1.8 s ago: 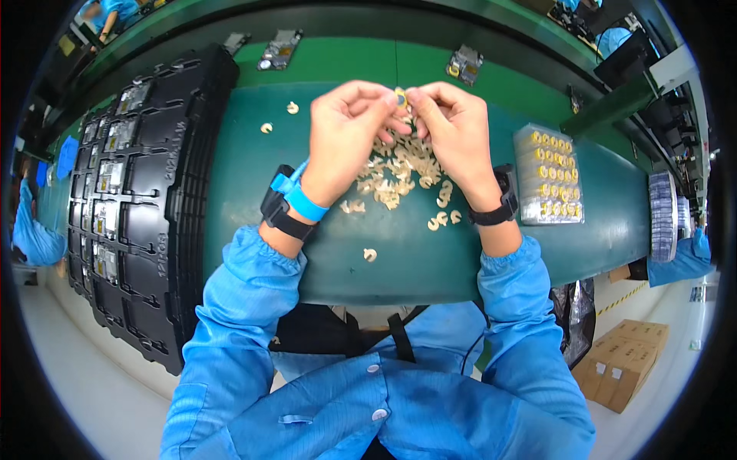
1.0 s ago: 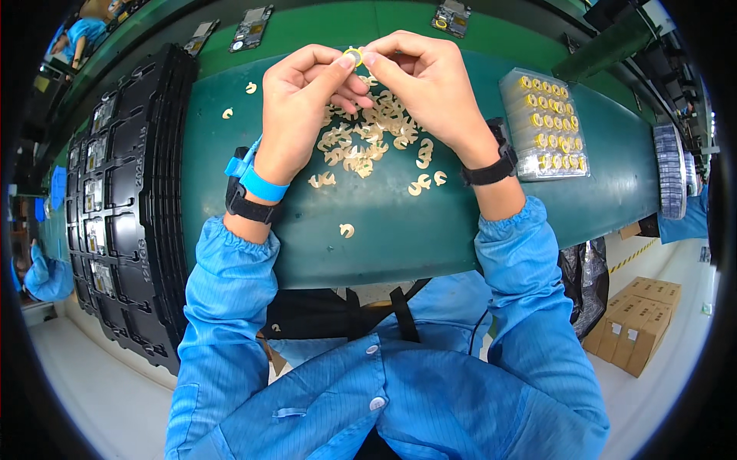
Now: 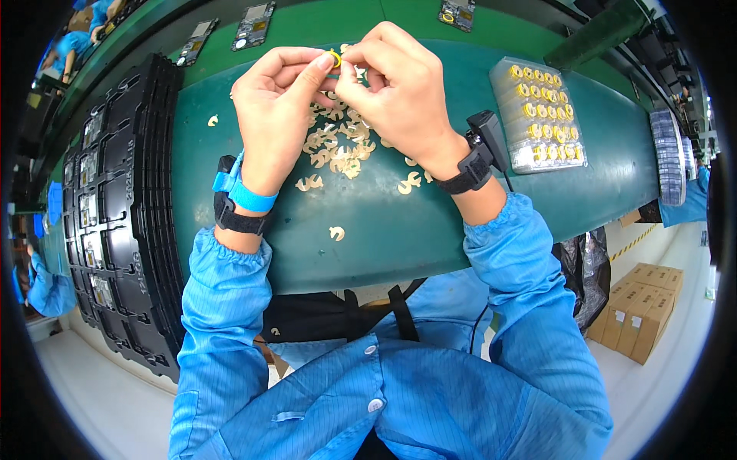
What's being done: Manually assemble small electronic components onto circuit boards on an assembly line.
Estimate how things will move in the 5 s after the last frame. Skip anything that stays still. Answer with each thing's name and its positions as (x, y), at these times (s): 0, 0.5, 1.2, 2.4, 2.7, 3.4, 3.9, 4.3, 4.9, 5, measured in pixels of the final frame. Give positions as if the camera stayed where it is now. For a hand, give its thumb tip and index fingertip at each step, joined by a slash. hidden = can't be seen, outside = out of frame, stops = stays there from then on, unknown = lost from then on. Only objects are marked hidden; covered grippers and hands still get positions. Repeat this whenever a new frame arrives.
yellow-rimmed coin cell: (333, 60) (316, 50) (332, 56) (338, 67) (337, 75) (363, 5) outside outside (329, 52) (327, 53)
black circuit board: (254, 25) (254, 25) (254, 25) (254, 25) (254, 25) (254, 25) (315, 2) (231, 19) (311, 23) (316, 28)
left hand: (329, 62)/(328, 54) (305, 49)/(323, 48) (321, 63)/(329, 51) (328, 63)/(332, 66) (328, 67)/(334, 69) (297, 49)/(304, 53) (305, 50)/(313, 54) (319, 47)/(331, 41) (308, 49)/(328, 40) (310, 49)/(330, 41)
right hand: (347, 70)/(355, 67) (343, 68)/(352, 66) (346, 49)/(341, 66) (354, 47)/(353, 48) (348, 68)/(348, 71) (364, 3)/(365, 10) (342, 12)/outside (320, 23)/outside (340, 52)/(343, 55) (339, 53)/(344, 55)

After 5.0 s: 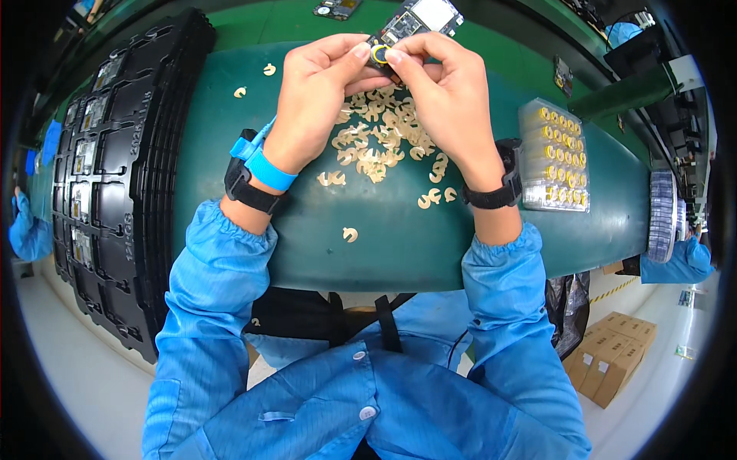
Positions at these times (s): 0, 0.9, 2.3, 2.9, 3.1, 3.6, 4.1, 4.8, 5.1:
yellow-rimmed coin cell: (381, 54) (381, 61) (374, 63) (380, 67) (371, 41) (340, 24) (405, 10) stops
black circuit board: (413, 30) (414, 38) (405, 39) (411, 44) (406, 15) (360, 3) outside stops
left hand: (366, 45)/(384, 43) (377, 53)/(390, 43) (371, 50)/(385, 40) (376, 52)/(387, 42) (374, 43)/(382, 36) (343, 58)/(316, 31) (357, 62)/(367, 55) (379, 72)/(388, 69) (422, 93)/(431, 83)
right hand: (394, 57)/(397, 61) (394, 61)/(404, 62) (398, 56)/(387, 46) (399, 59)/(389, 47) (413, 44)/(413, 34) (373, 15)/(377, 18) (548, 126)/(549, 117) (563, 135)/(563, 131) (442, 87)/(434, 94)

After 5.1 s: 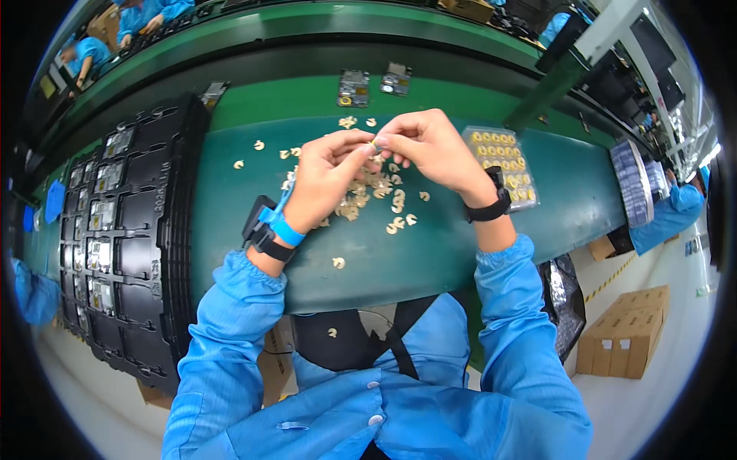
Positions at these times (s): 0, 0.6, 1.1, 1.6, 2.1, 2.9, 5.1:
black circuit board: (396, 78) (396, 78) (396, 78) (396, 78) (396, 78) (396, 78) (336, 88)
yellow-rimmed coin cell: (377, 144) (339, 126) (346, 132) (333, 127) (346, 133) (352, 131) (332, 126)
left hand: (369, 147)/(375, 138) (333, 128)/(337, 123) (343, 136)/(350, 133) (325, 128)/(334, 128) (338, 129)/(348, 137) (347, 135)/(347, 122) (317, 119)/(327, 113)
right hand: (381, 139)/(378, 146) (353, 130)/(349, 129) (349, 142)/(356, 140) (358, 153)/(368, 151) (359, 140)/(360, 134) (358, 135)/(357, 132) (343, 125)/(340, 127)

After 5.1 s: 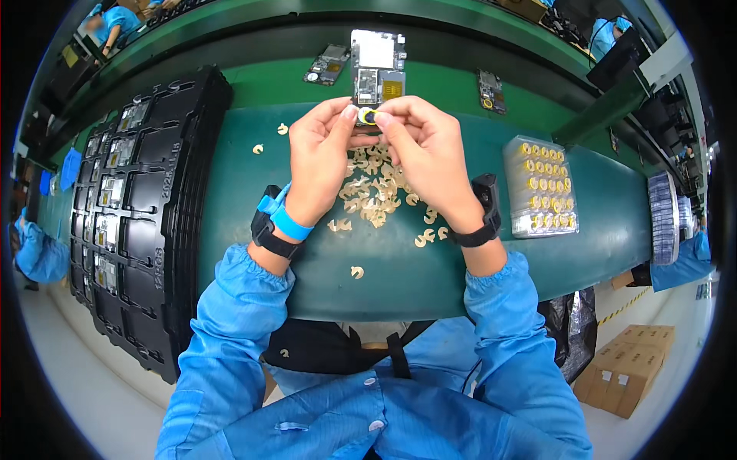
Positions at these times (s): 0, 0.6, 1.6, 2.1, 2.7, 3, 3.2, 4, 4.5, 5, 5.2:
black circuit board: (379, 76) (395, 82) (403, 80) (400, 79) (407, 83) (406, 83) (404, 83) (395, 81) (394, 77) (373, 77) (379, 87)
yellow-rimmed coin cell: (370, 116) (372, 122) (379, 115) (375, 114) (376, 116) (376, 116) (374, 117) (366, 112) (363, 109) (353, 115) (362, 123)
left hand: (353, 107)/(365, 101) (361, 110)/(372, 106) (369, 116)/(375, 91) (370, 117)/(373, 90) (370, 116)/(376, 93) (371, 116)/(375, 94) (369, 116)/(372, 94) (360, 109)/(367, 94) (358, 107)/(365, 90) (358, 115)/(358, 96) (367, 118)/(365, 103)
right hand: (383, 118)/(380, 119) (381, 121)/(384, 124) (389, 116)/(389, 122) (383, 116)/(387, 118) (383, 118)/(387, 120) (382, 119)/(387, 121) (381, 120)/(386, 120) (389, 121)/(383, 109) (389, 124)/(379, 110) (397, 111)/(404, 103) (391, 111)/(395, 112)

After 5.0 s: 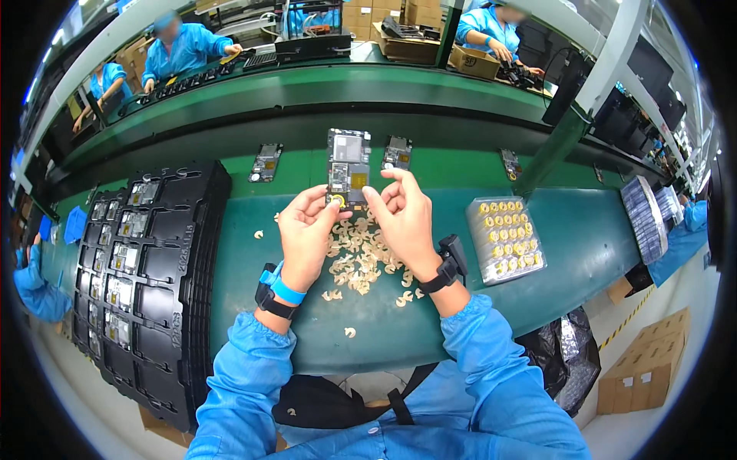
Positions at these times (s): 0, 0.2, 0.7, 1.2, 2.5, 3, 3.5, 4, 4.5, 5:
black circuit board: (349, 168) (338, 175) (341, 149) (452, 167) stops
yellow-rimmed coin cell: (336, 201) (327, 208) (331, 167) (454, 179) stops
black circuit board: (397, 153) (397, 153) (397, 153) (405, 151) (430, 219) (423, 224) (429, 225) (448, 231) (465, 207) (434, 193)
left hand: (339, 202)/(338, 185) (347, 203)/(344, 190) (337, 204)/(329, 184) (339, 204)/(340, 191) (344, 204)/(353, 194) (349, 206)/(357, 196) (346, 205)/(349, 186) (345, 204)/(356, 203) (343, 207)/(349, 205) (351, 210)/(354, 212)
right hand: (370, 194)/(376, 187) (366, 195)/(369, 195) (361, 150)/(365, 156) (413, 159)/(422, 145) (490, 238)/(492, 233) (521, 215)/(514, 204) (537, 224)/(529, 213) (540, 215)/(539, 213) (368, 198)/(365, 201) (371, 215)/(372, 212)

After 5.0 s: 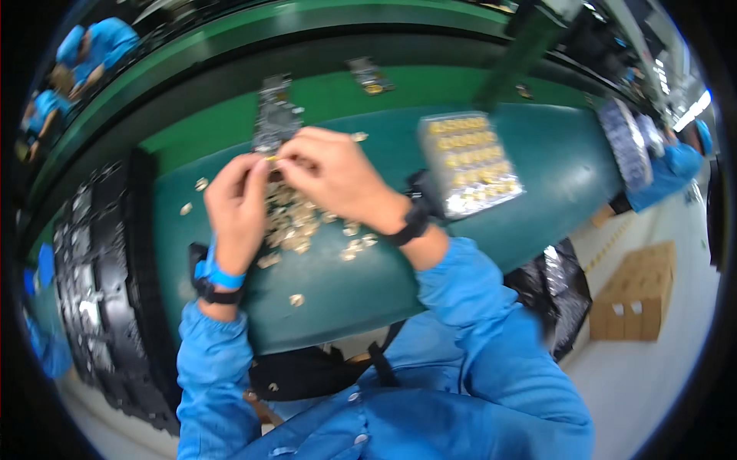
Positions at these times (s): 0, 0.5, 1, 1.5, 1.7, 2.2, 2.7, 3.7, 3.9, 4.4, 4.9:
black circuit board: (278, 129) (265, 142) (265, 140) (281, 156) (282, 156) (280, 143) (293, 130) (296, 132) (297, 129) (290, 129) (286, 128)
yellow-rimmed coin cell: (272, 159) (271, 164) (251, 155) (276, 145) (269, 161) (274, 158) (276, 168) (278, 166) (276, 167) (275, 163) (267, 162)
left hand: (262, 163)/(267, 164) (263, 163)/(268, 161) (242, 157)/(258, 155) (258, 160)/(275, 163) (257, 160)/(275, 162) (265, 164)/(276, 156) (263, 162)/(272, 141) (267, 160)/(277, 140) (268, 161)/(274, 140) (271, 163)/(273, 139) (262, 159)/(265, 138)
right hand: (284, 164)/(286, 160) (282, 172)/(284, 166) (288, 171)/(294, 172) (289, 157)/(290, 146) (290, 165)/(284, 156) (283, 160)/(288, 151) (285, 162)/(291, 162) (285, 162)/(293, 160) (286, 162)/(295, 161) (284, 162)/(294, 163) (279, 165)/(278, 156)

